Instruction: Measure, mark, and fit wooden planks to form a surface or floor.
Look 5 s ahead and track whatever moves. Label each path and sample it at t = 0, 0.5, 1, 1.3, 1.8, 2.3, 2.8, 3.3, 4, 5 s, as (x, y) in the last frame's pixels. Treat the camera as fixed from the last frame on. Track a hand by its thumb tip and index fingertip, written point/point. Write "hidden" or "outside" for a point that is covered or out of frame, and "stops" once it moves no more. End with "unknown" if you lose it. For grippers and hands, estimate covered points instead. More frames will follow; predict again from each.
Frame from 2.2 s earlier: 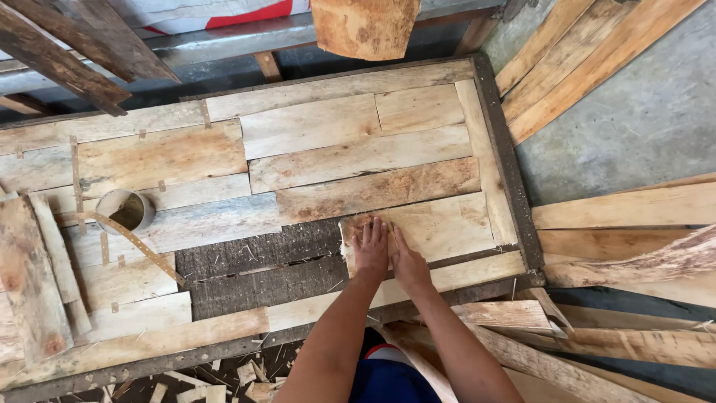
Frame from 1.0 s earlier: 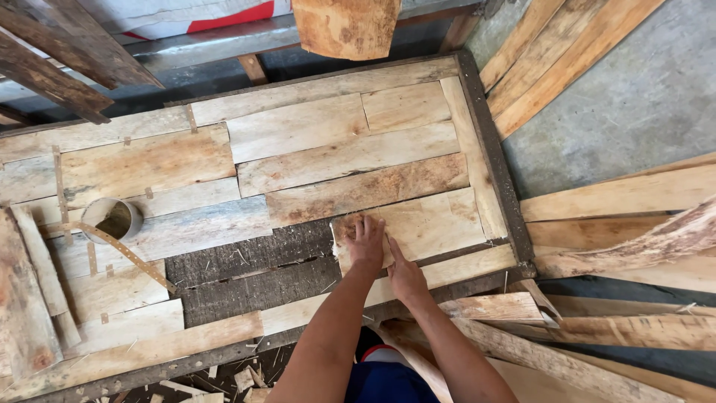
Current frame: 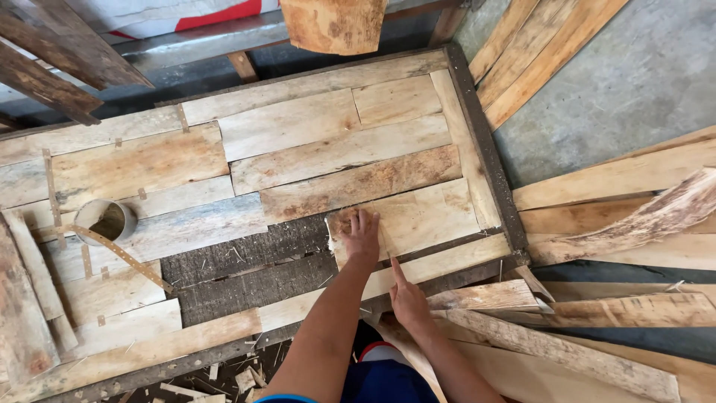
red utility knife: (392, 260) (396, 265) (404, 273) (404, 224) (394, 210) (393, 212) (393, 212) (392, 221) (391, 257) (429, 220)
small knotty veneer offcut: hidden hidden hidden hidden (362, 227) (362, 231) (351, 238) (349, 291) hidden hidden
left hand: (370, 240)/(375, 212) (369, 237)/(376, 211) (370, 237)/(377, 210) (372, 244)/(374, 210) (356, 245)/(335, 220) (346, 222)/(330, 213) (327, 225)/(322, 223) (334, 258)/(334, 260) (348, 283)/(344, 282) (386, 251)/(384, 224)
right hand: (393, 286)/(396, 256) (396, 291)/(400, 259) (402, 288)/(408, 260) (401, 235)/(407, 221) (393, 223)/(397, 208) (392, 223)/(396, 208) (393, 223)/(396, 209) (394, 234)/(394, 218) (387, 268)/(392, 250) (424, 231)/(433, 212)

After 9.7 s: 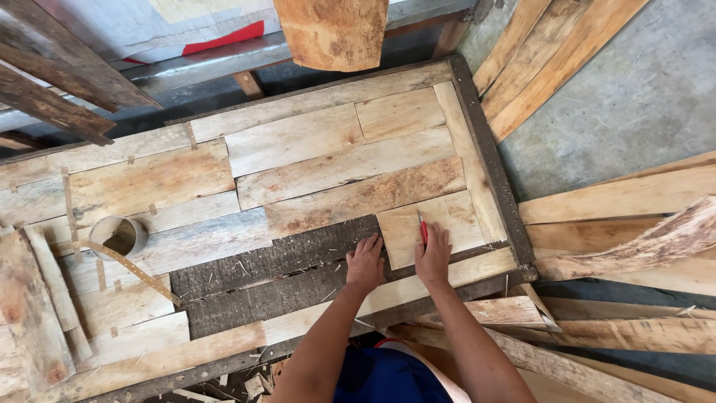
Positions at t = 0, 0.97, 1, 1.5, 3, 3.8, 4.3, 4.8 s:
red utility knife: (423, 229) (428, 163) (427, 163) (425, 161) (426, 166) (374, 219) (328, 251) (249, 275)
left hand: (381, 261)/(379, 239) (378, 233)/(365, 209) (378, 233)/(365, 208) (377, 233)/(365, 207) (372, 235)/(363, 209) (344, 251)/(340, 246) (290, 270)/(291, 280) (213, 302)/(215, 296)
right hand: (419, 242)/(429, 222) (424, 176)/(432, 158) (424, 175)/(433, 158) (422, 174)/(429, 155) (422, 178)/(430, 160) (377, 230)/(375, 210) (331, 262)/(330, 244) (250, 287)/(259, 280)

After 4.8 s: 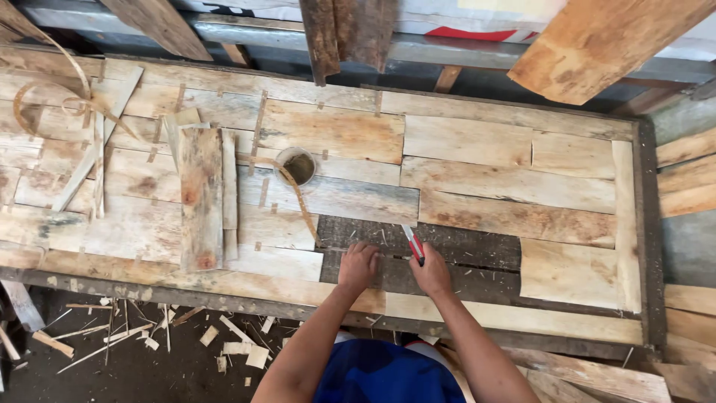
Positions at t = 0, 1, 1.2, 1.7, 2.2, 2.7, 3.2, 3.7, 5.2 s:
red utility knife: (414, 245) (397, 247) (398, 246) (358, 233) (261, 224) (213, 219) (229, 213) (347, 212) (421, 246)
mottled veneer strip with orange knots: (201, 199) (201, 199) (201, 199) (201, 199) (201, 199) (202, 202) (214, 199) (331, 194) (390, 248)
left hand: (376, 255)/(376, 251) (362, 261)/(359, 241) (354, 255)/(349, 233) (308, 233)/(298, 211) (218, 224)/(216, 215) (185, 231)/(153, 214) (179, 217)/(184, 217) (260, 216)/(264, 218) (346, 261)/(339, 237)
right hand: (412, 256)/(421, 253) (398, 262)/(409, 241) (398, 261)/(408, 240) (356, 243)/(364, 237) (256, 235)/(268, 234) (204, 233)/(213, 226) (218, 225)/(225, 218) (332, 211)/(343, 216) (413, 252)/(427, 237)

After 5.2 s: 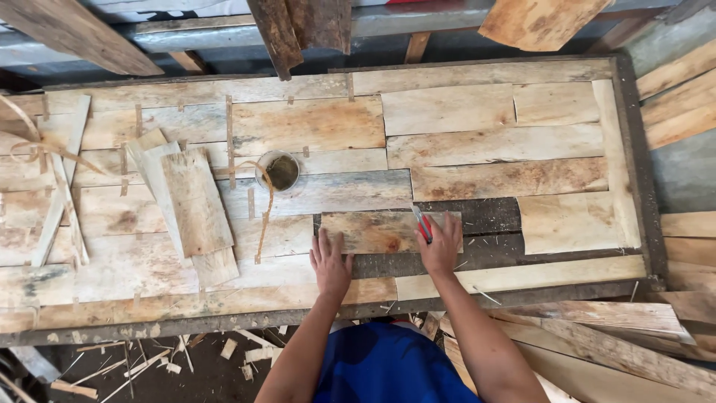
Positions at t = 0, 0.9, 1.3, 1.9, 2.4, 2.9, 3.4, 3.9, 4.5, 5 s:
red utility knife: (423, 225) (431, 231) (436, 235) (450, 236) (463, 234) (467, 233) (471, 233) (491, 231) (483, 241) (500, 234)
mottled veneer strip with orange knots: (390, 232) (393, 233) (402, 234) (420, 233) (432, 228) (435, 228) stops
left hand: (351, 255)/(339, 232) (350, 255)/(337, 232) (347, 248)/(337, 230) (359, 240)/(353, 226) (375, 240)/(369, 226) (382, 244)/(376, 228) (387, 245)/(382, 229) (398, 250)/(383, 223) (398, 247)/(374, 222) (399, 251)/(376, 223)
right hand: (416, 232)/(427, 215) (422, 238)/(439, 221) (425, 241)/(443, 228) (440, 242)/(458, 228) (453, 240)/(472, 224) (458, 239)/(476, 224) (460, 239)/(480, 225) (479, 237)/(499, 225) (474, 244)/(492, 229) (490, 237)/(510, 225)

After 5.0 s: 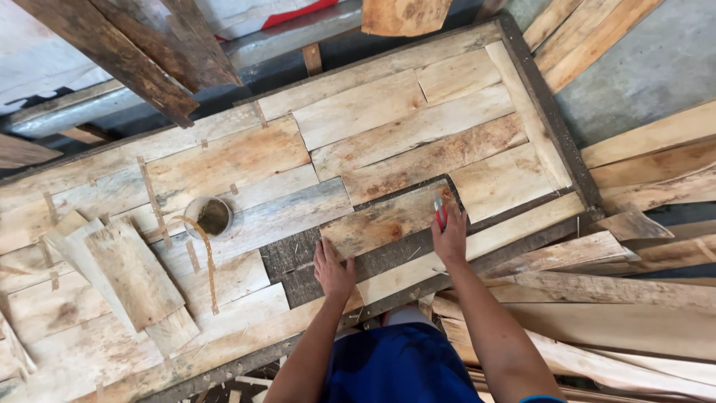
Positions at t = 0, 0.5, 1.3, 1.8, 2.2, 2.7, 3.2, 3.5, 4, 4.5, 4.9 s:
red utility knife: (441, 215) (468, 192) (464, 192) (464, 192) (465, 193) (468, 191) (464, 193) (464, 194) (466, 194) (457, 193) (403, 219)
left hand: (352, 258)/(322, 237) (364, 250)/(327, 231) (378, 249)/(337, 229) (379, 249)/(341, 228) (380, 250)/(341, 228) (379, 249)/(342, 228) (379, 248)/(341, 229) (379, 247)/(341, 229) (378, 248)/(341, 230) (364, 244)/(354, 223) (361, 245)/(354, 226)
right hand: (432, 220)/(447, 204) (459, 199)/(473, 185) (458, 202)/(468, 184) (459, 202)/(467, 184) (460, 202)/(468, 185) (463, 203)/(472, 186) (461, 204)/(468, 201) (461, 205)/(467, 203) (461, 205)/(467, 201) (450, 201)/(457, 199) (405, 231)/(404, 223)

